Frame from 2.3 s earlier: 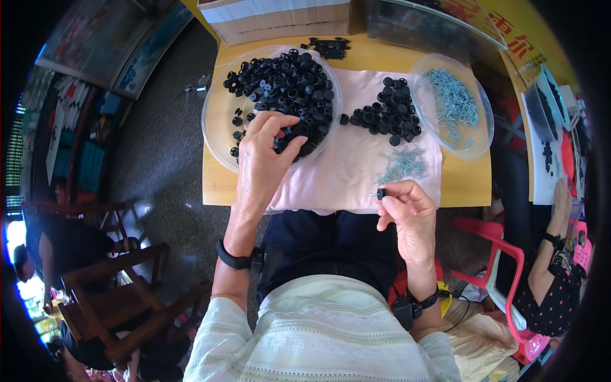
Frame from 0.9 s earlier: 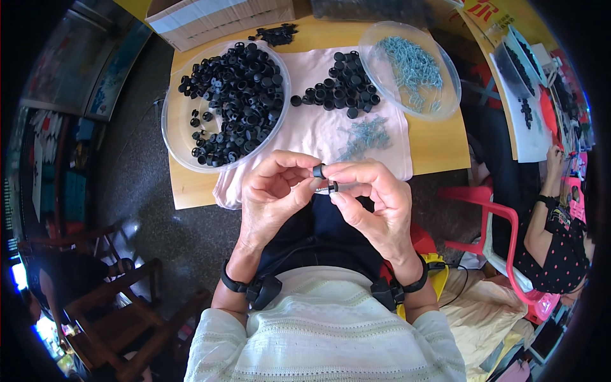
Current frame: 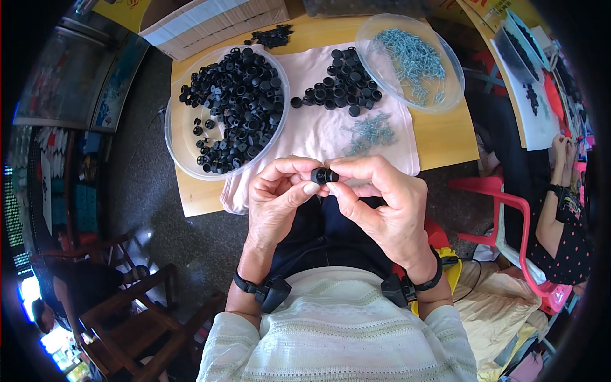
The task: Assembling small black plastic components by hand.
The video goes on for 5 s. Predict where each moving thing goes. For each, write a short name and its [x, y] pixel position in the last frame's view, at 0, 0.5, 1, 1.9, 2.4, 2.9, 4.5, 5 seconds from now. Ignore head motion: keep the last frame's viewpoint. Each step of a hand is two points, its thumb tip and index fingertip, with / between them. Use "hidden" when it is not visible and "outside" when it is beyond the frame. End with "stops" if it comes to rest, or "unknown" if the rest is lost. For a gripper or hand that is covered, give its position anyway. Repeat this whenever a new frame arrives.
black plastic cap: [319, 176] [328, 174] [330, 176] [333, 165] [337, 170] outside hidden hidden
black plastic plunger insert: [332, 176] [338, 172] [338, 173] [338, 162] hidden hidden hidden hidden
black plastic plunger insert: hidden hidden hidden hidden hidden hidden [298, 166] [364, 162]
left hand: [312, 186]/[310, 161] [323, 188]/[321, 168] [323, 190]/[324, 171] [330, 180]/[324, 165] [333, 182]/[329, 170] [212, 138]/[208, 130] [294, 173]/[279, 146] [338, 149]/[338, 137]
right hand: [336, 185]/[339, 166] [343, 185]/[345, 165] [345, 185]/[345, 165] [346, 180]/[347, 157] [347, 178]/[346, 164] outside [314, 180]/[313, 157] [362, 174]/[369, 156]

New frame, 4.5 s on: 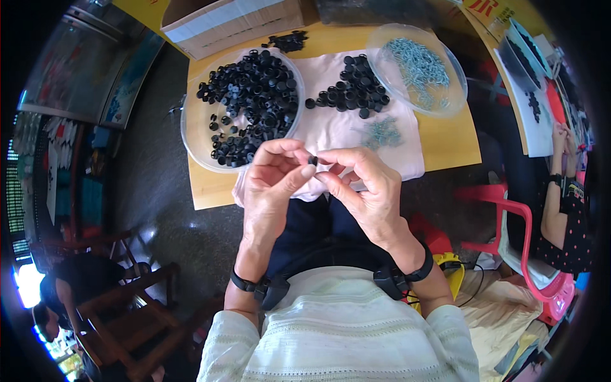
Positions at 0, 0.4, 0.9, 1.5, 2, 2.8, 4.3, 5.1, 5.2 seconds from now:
black plastic plunger insert: [313, 160] [374, 161] [379, 153] [369, 166] [362, 177] [362, 188] [347, 197] [354, 191] [358, 187]
small metal spring: hidden hidden hidden [361, 167] [359, 175] [354, 189] hidden hidden [350, 187]
left hand: [309, 167]/[296, 141] [350, 149]/[350, 137] [352, 142]/[352, 135] [351, 174]/[352, 164] [338, 196]/[348, 182] [338, 200]/[345, 189] [329, 201]/[338, 193] [339, 196]/[344, 184] [339, 191]/[344, 178]
right hand: [327, 175]/[328, 153] [372, 172]/[379, 155] [386, 160]/[378, 149] [379, 172]/[369, 162] [368, 184]/[361, 172] [367, 195]/[364, 183] [349, 206]/[348, 195] [358, 199]/[356, 186] [362, 194]/[362, 181]

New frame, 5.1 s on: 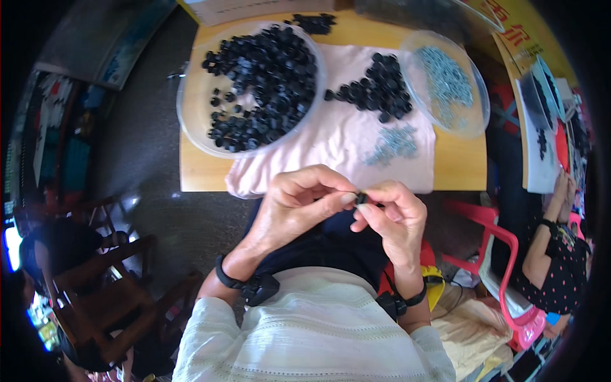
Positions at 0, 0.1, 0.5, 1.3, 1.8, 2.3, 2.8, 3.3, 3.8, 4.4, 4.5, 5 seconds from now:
black plastic plunger insert: [361, 199] [365, 194] [355, 186] [356, 217] [388, 220] [371, 205] [366, 197] [365, 191] [365, 192] [369, 183] [369, 182] hidden
small metal spring: hidden [357, 194] [354, 200] [344, 216] [376, 219] [360, 203] hidden hidden hidden hidden hidden hidden
black plastic cap: hidden hidden hidden [344, 182] [366, 203] [343, 197] [348, 190] [353, 189] [358, 192] [363, 185] [364, 184] [369, 181]
left hand: [345, 202]/[352, 190] [346, 197]/[353, 183] [223, 105]/[219, 94] [339, 199]/[345, 168] [356, 216]/[363, 195] [336, 205]/[342, 180] [337, 198]/[344, 172] [345, 199]/[348, 177] [349, 201]/[353, 178] [354, 194]/[355, 176] [354, 194]/[354, 178] [361, 192]/[360, 180]
right hand: [363, 207]/[364, 193] [368, 203]/[371, 188] [355, 199]/[359, 182] [353, 226]/[364, 204] [382, 231]/[392, 209] [375, 216]/[382, 194] [365, 208]/[375, 196] [367, 205]/[375, 186] [371, 201]/[377, 186] [370, 201]/[383, 181] [369, 200]/[382, 179] [375, 191]/[382, 180]

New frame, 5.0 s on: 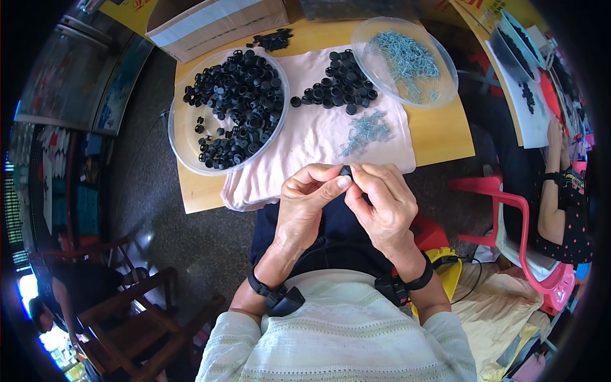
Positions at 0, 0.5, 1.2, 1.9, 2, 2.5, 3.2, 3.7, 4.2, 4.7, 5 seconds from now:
black plastic plunger insert: hidden hidden [337, 162] [345, 173] [346, 172] [343, 174] hidden hidden hidden hidden hidden
black plastic cap: [346, 172] [332, 164] [332, 166] [338, 174] [337, 173] [337, 175] [339, 173] [333, 162] outside hidden hidden
left hand: [341, 183]/[338, 172] [325, 175]/[322, 164] [326, 179]/[323, 161] [332, 189]/[327, 174] [333, 190]/[329, 176] [329, 189]/[328, 176] [336, 187]/[332, 177] [330, 177]/[323, 161] [190, 141]/[186, 136] [204, 128]/[199, 125] [223, 132]/[219, 129]
right hand: [355, 181]/[356, 167] [343, 175]/[340, 154] [349, 170]/[347, 150] [352, 177]/[347, 164] [354, 178]/[349, 165] [349, 183]/[346, 169] [350, 183]/[348, 157] [342, 170]/[340, 151] outside outside [310, 113]/[300, 92]

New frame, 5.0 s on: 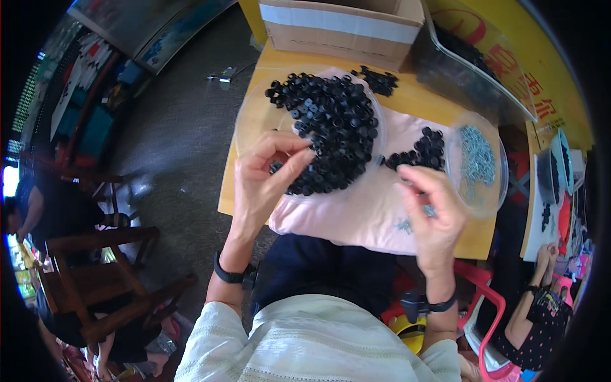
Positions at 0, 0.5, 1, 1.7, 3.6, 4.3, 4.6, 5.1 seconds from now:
black plastic plunger insert: hidden [380, 252] [411, 252] [411, 230] [387, 259] [403, 272] [407, 259] [402, 257]
small metal spring: hidden hidden hidden [404, 229] [378, 257] [397, 268] [400, 258] hidden
black plastic cap: hidden hidden hidden hidden [387, 226] [390, 250] [383, 246] [384, 245]
left hand: [307, 156]/[302, 150] [375, 257]/[376, 253] [386, 216]/[393, 209] [394, 232]/[395, 224] [380, 237]/[379, 222] [380, 257]/[389, 241] [375, 251]/[381, 235] [374, 250]/[381, 232]
right hand: [401, 186]/[406, 167] [385, 260]/[392, 252] [408, 261]/[416, 250] [417, 238]/[411, 226] [387, 270]/[398, 255] [402, 279]/[412, 260] [407, 269]/[414, 253] [401, 264]/[412, 254]

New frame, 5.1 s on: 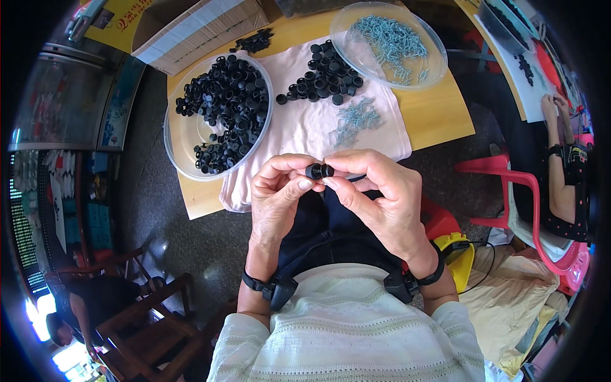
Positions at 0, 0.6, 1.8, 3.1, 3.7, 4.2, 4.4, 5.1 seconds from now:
black plastic plunger insert: [327, 171] [328, 169] [341, 160] hidden hidden hidden hidden hidden
black plastic cap: [314, 171] [322, 171] [337, 163] hidden hidden hidden hidden hidden
black plastic plunger insert: hidden hidden hidden hidden hidden [346, 174] [357, 163] [368, 152]
left hand: [305, 181]/[303, 160] [318, 183]/[312, 166] [333, 175]/[327, 164] [197, 147]/[194, 138] [223, 148]/[218, 144] [337, 175]/[335, 171] [342, 165]/[341, 155] [325, 154]/[320, 145]
right hand: [334, 180]/[334, 162] [344, 181]/[337, 158] [349, 171]/[346, 149] outside [317, 147]/[310, 124] [347, 183]/[350, 170] [359, 172]/[364, 159] [378, 155]/[366, 146]

